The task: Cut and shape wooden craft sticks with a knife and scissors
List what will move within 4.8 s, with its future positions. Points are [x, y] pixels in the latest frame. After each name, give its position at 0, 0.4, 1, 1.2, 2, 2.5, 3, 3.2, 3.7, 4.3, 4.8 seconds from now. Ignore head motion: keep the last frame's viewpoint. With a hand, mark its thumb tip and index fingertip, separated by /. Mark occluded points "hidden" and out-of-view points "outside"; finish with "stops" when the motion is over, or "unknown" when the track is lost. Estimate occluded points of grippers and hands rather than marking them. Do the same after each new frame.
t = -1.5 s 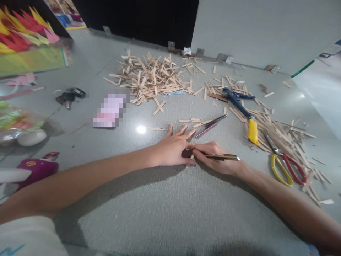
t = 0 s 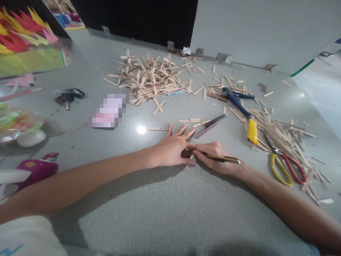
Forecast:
yellow utility knife: [218, 159] [228, 161] [223, 149] [235, 140] stops
slim magenta craft knife: [207, 130] [207, 130] [207, 130] [207, 130] [218, 128] [215, 139] [205, 141] [203, 141] stops
wooden craft stick: [192, 157] [195, 146] [201, 129] [198, 126] [201, 130] [193, 128] [195, 135] [194, 135] stops
left hand: [196, 166]/[194, 158] [191, 158]/[195, 149] [194, 127]/[194, 143] [193, 131]/[200, 142] [197, 145]/[213, 130] [195, 137]/[192, 137] [196, 141]/[201, 139] [194, 143]/[197, 142] [193, 145]/[198, 136] [193, 146]/[197, 132] [193, 145]/[199, 132]
right hand: [193, 152]/[198, 161] [201, 147]/[204, 158] [210, 132]/[207, 136] [219, 136]/[211, 136] [216, 132]/[212, 129] [215, 150]/[210, 135] [214, 152]/[210, 137] [214, 152]/[208, 138] [213, 154]/[204, 139] stops

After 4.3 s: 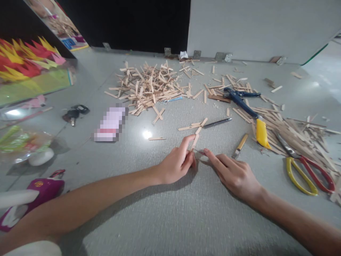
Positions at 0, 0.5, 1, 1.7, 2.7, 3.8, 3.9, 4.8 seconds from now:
right hand: [217, 162]/[205, 148] [217, 163]/[206, 148] [223, 162]/[203, 147] [219, 161]/[204, 147] [223, 158]/[220, 167] [212, 154]/[217, 164] [209, 150]/[215, 159] [214, 155]/[210, 163]

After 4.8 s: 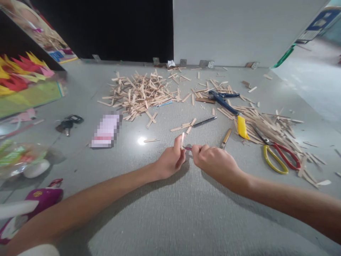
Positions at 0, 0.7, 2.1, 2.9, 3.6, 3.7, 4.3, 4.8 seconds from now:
slim magenta craft knife: [189, 149] [189, 148] [192, 151] [193, 150] [192, 149] [193, 150] [197, 155] [197, 153]
wooden craft stick: [182, 141] [183, 141] [186, 144] [185, 143] [187, 141] [187, 143] [194, 151] [194, 149]
left hand: [189, 149]/[187, 138] [189, 151]/[188, 138] [188, 153]/[190, 140] [190, 152]/[190, 140] [188, 152]/[192, 137] [188, 154]/[192, 138] [192, 160]/[198, 143] [192, 163]/[195, 148]
right hand: [204, 150]/[201, 158] [204, 150]/[201, 154] [206, 152]/[206, 160] [206, 150]/[204, 157] [201, 151]/[198, 157] [195, 151]/[196, 154] [198, 151]/[196, 159] [201, 150]/[193, 152]

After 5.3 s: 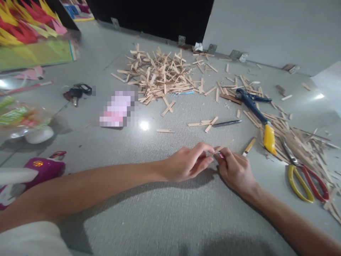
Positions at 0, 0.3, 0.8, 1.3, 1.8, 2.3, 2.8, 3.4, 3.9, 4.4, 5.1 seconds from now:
slim magenta craft knife: [217, 154] [217, 152] [217, 151] [218, 150] [214, 151] [217, 148] [215, 150] [213, 150] [212, 149] [219, 154] [216, 162]
wooden craft stick: [215, 151] [217, 141] [212, 139] [212, 140] [208, 140] [208, 140] [208, 142] [207, 143] [207, 139] [209, 140] [210, 148]
left hand: [213, 162]/[213, 159] [212, 151]/[216, 145] [212, 149]/[216, 143] [212, 151]/[214, 145] [214, 151]/[215, 145] [213, 151]/[214, 146] [212, 153]/[215, 145] [206, 155]/[213, 142] [207, 152]/[211, 140] [207, 149]/[209, 136] [204, 154]/[207, 137]
right hand: [219, 153]/[212, 153] [216, 152]/[216, 158] [231, 156]/[220, 150] [236, 157]/[221, 149] [234, 156]/[219, 149] [233, 155]/[220, 147] [233, 157]/[219, 148] [239, 161]/[218, 148] [223, 161]/[211, 144] [231, 170]/[215, 154] [237, 198]/[215, 165]

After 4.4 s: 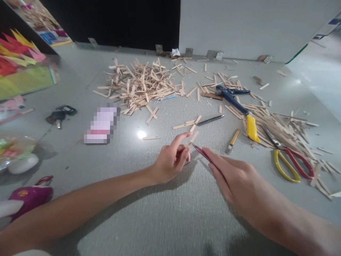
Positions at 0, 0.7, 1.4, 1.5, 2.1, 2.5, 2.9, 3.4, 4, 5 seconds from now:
slim magenta craft knife: [202, 152] [204, 160] [208, 150] [205, 147] [200, 148] [200, 149] [200, 148] [195, 148] [194, 147] [194, 146]
wooden craft stick: [192, 140] [196, 147] [188, 135] [187, 136] [189, 138] [189, 138] [189, 138] [191, 142] [191, 142] [191, 138]
left hand: [190, 149]/[192, 136] [190, 154]/[192, 137] [190, 144]/[195, 139] [192, 144]/[195, 141] [194, 147]/[195, 142] [193, 148]/[194, 141] [193, 147]/[193, 142] [195, 151]/[198, 147] [192, 156]/[195, 145] [190, 153]/[194, 142]
right hand: [214, 165]/[199, 152] [228, 191]/[203, 163] [222, 161]/[211, 163] [216, 155]/[210, 161] [218, 153]/[208, 159] [217, 152]/[208, 158] [216, 151]/[207, 157] [215, 152]/[207, 154] [213, 152]/[205, 157] [206, 150]/[202, 152]

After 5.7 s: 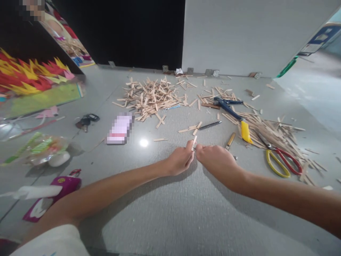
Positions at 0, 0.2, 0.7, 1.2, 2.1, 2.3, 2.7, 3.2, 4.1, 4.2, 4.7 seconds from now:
slim magenta craft knife: [196, 147] [196, 147] [194, 147] hidden hidden hidden [203, 147] [213, 163] [216, 176] [216, 176] [209, 180]
wooden craft stick: [194, 143] [194, 142] [192, 140] [194, 143] [200, 146] [204, 147] [193, 132] [197, 140] [197, 144] stops
left hand: [194, 153]/[196, 145] [193, 153]/[196, 144] [194, 152]/[196, 145] [194, 153]/[196, 146] [197, 155]/[203, 145] [198, 156]/[204, 145] [190, 140]/[195, 139] [195, 147]/[198, 141] [199, 149]/[200, 167] [199, 150]/[201, 169] [195, 153]/[197, 157]
right hand: [203, 153]/[202, 154] [204, 151]/[202, 151] [201, 153]/[200, 151] [203, 153]/[200, 152] [206, 149]/[201, 151] [204, 150]/[199, 151] [203, 150]/[198, 143] [200, 152]/[201, 164] [198, 156]/[201, 168] [198, 156]/[199, 168] [191, 162]/[194, 173]

